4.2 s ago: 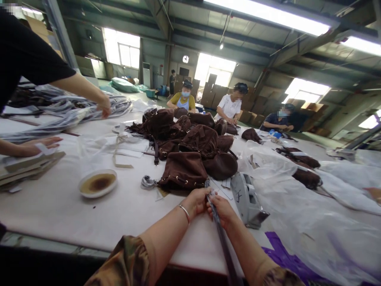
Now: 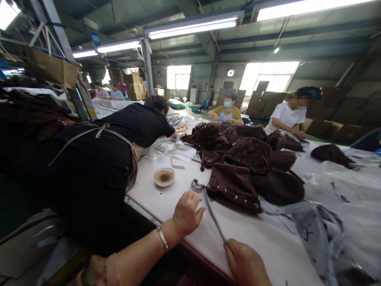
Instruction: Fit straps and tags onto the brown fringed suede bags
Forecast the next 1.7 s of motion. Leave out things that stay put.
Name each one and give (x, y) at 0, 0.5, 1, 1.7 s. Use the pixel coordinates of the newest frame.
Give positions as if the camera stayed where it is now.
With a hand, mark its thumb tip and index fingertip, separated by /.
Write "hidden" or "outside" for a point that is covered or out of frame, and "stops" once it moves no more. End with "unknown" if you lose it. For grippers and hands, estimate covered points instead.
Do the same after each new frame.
plastic-wrapped strap: (218, 222) (209, 218) (223, 219) (229, 228)
left hand: (203, 208)/(201, 202) (202, 220)/(200, 222) (215, 226)/(212, 226) (226, 231)/(223, 232)
right hand: (229, 244)/(228, 255) (219, 227)/(213, 218) (231, 220)/(228, 226) (234, 233)/(230, 224)

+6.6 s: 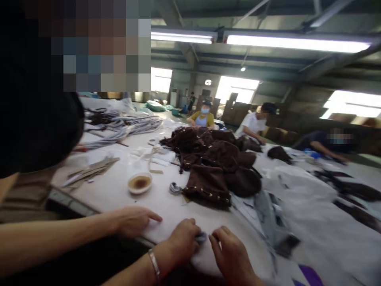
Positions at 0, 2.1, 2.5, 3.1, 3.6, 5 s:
plastic-wrapped strap: (201, 238) hidden hidden (210, 236) (211, 232) (215, 236)
grey tape dispenser: (275, 222) (158, 188) (146, 194) (150, 187) stops
left hand: (196, 246)/(198, 243) (135, 146)/(144, 155) (180, 173)/(180, 183) (209, 245)/(209, 237) (209, 237)/(205, 237) (220, 251)/(210, 239)
right hand: (214, 238)/(215, 245) (150, 190)/(162, 186) (143, 205)/(149, 193) (215, 242)/(210, 236) (212, 236)/(217, 237) (223, 246)/(220, 252)

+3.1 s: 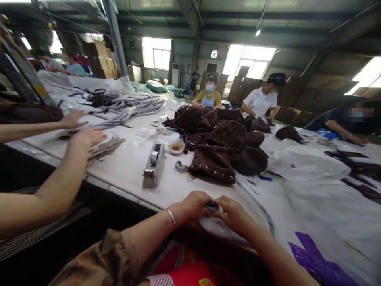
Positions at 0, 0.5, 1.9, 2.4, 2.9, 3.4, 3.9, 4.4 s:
plastic-wrapped strap: (212, 207) (213, 203) (217, 207) (215, 210) (216, 213) (219, 218) (217, 216) (217, 214)
left hand: (211, 214)/(211, 208) (211, 208)/(207, 208) (222, 218)/(212, 209) (214, 223)/(214, 217) (213, 217)/(212, 215) (218, 214)/(223, 214) (215, 211)/(209, 204) (215, 224)/(215, 215)
right hand: (217, 212)/(212, 207) (214, 207)/(218, 208) (224, 215)/(221, 219) unknown

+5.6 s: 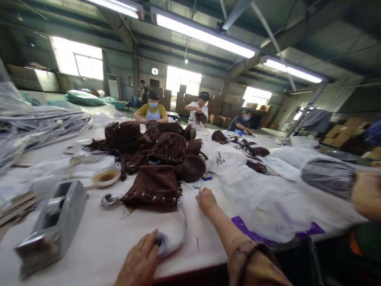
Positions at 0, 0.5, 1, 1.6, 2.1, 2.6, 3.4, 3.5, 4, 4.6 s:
plastic-wrapped strap: (163, 242) (163, 242) (163, 241) (165, 242) (168, 241) (172, 252) (177, 244) (177, 243) (178, 248) (175, 241)
cardboard strip: (195, 188) (196, 187) (194, 210) (192, 207) (182, 258) (180, 245) (187, 245) (188, 245) (189, 239) (182, 253)
right hand: (199, 195)/(200, 195) (197, 198)/(199, 196) (204, 214)/(203, 211) (197, 217)/(195, 223) (192, 272)/outside (185, 256)/(184, 265) (179, 259)/(182, 251) (179, 258)/(182, 251) (184, 245)/(183, 255) (181, 256)/(182, 272)

